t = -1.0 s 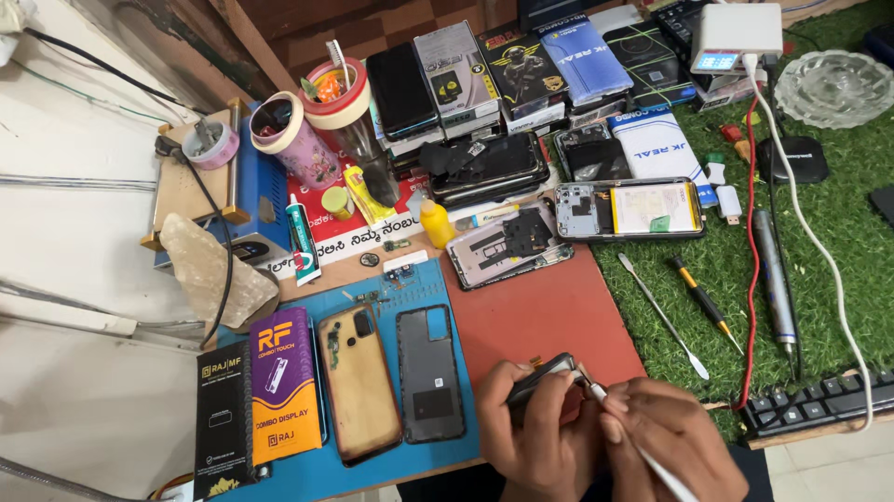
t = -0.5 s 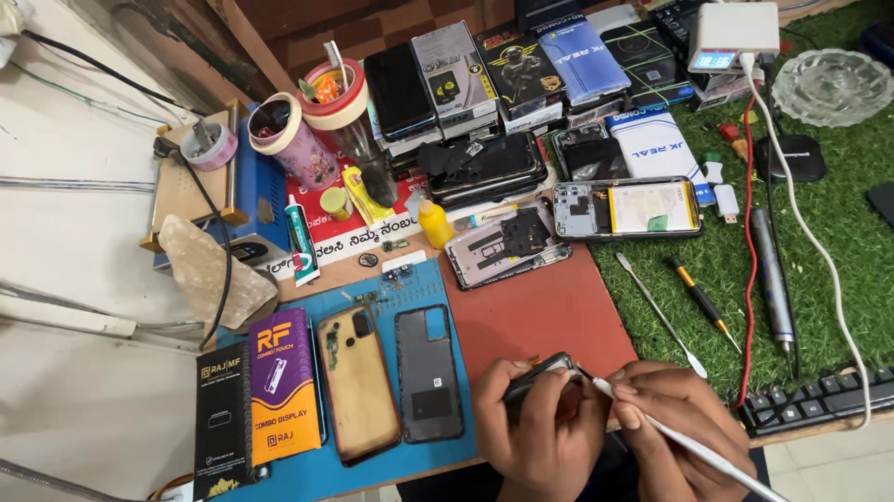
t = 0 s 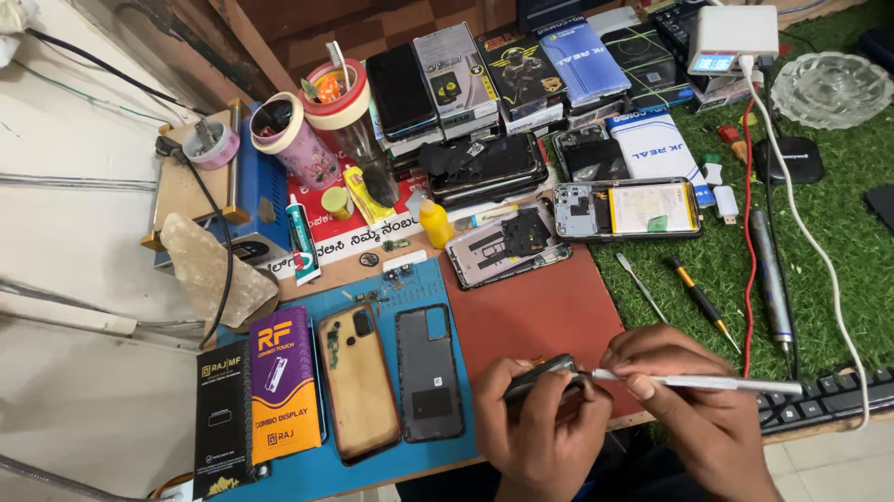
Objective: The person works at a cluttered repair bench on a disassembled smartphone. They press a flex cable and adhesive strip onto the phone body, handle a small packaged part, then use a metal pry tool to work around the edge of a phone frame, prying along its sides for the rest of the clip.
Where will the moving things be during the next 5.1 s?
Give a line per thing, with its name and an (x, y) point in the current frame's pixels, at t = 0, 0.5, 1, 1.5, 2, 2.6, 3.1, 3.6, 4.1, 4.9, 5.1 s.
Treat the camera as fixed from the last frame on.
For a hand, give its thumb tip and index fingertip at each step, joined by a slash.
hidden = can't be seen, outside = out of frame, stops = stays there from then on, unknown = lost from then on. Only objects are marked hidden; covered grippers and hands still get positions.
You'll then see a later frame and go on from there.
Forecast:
dark smartphone frame: (541, 381) (542, 380) (545, 383) (549, 388) (551, 390) (544, 387) (549, 392) (557, 392) (546, 350) stops
silver metal pry tool with blade: (691, 381) (706, 406) (696, 432) (649, 452) (608, 403) (660, 431) (609, 410) (631, 413) (694, 408) (689, 399) (697, 390)
left hand: (573, 373)/(558, 365) (572, 368)/(558, 363) (577, 361)/(559, 366) (591, 368)/(565, 381) (592, 377)/(566, 380) (583, 383)/(560, 375) (587, 379)/(561, 379) (595, 384)/(572, 384) (580, 369)/(558, 345) (603, 371)/(567, 355) (601, 376)/(561, 362)
right hand: (635, 385)/(616, 376) (647, 390)/(641, 369) (630, 405)/(632, 385) (611, 422)/(629, 408) (600, 419)/(618, 412) (620, 409)/(626, 390) (611, 414)/(625, 404) (641, 427)/(662, 404) (648, 391)/(647, 374) (634, 375)/(629, 362) (641, 363)/(636, 347)

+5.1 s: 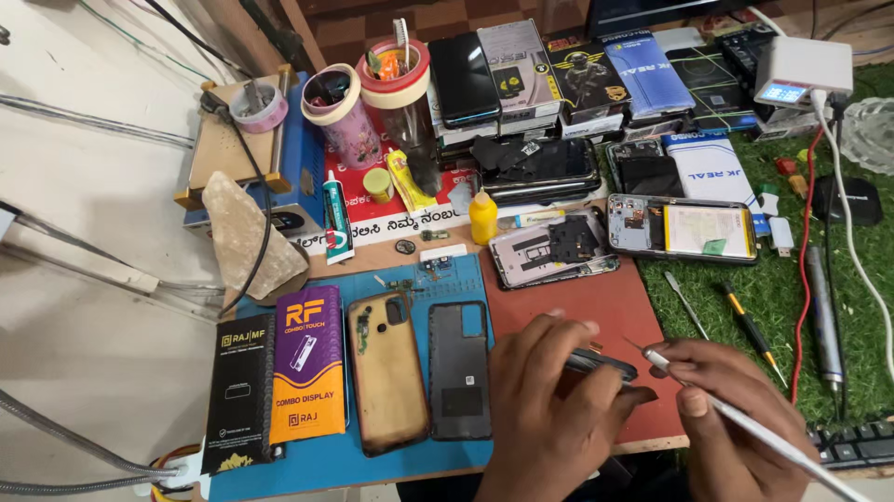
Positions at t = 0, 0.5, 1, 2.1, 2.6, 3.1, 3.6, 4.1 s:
dark smartphone frame: (590, 364) (591, 355) (597, 359) (595, 372) (589, 366) (579, 378) (571, 393) (566, 390)
silver metal pry tool with blade: (743, 421) (735, 425) (726, 429) (719, 428) (729, 443) (665, 441) (644, 451) (635, 463)
left hand: (641, 395)/(608, 375) (627, 375)/(614, 357) (622, 384)/(625, 363) (630, 384)/(619, 372) (647, 395)/(604, 368) (631, 394)/(597, 372) (624, 405)/(600, 401) (606, 425)/(578, 393)
right hand: (684, 386)/(679, 369) (669, 386)/(672, 376) (676, 395)/(684, 384) (648, 416)/(637, 398) (701, 431)/(695, 425) (650, 454)/(633, 417) (649, 451)/(634, 420) (634, 473)/(616, 434)

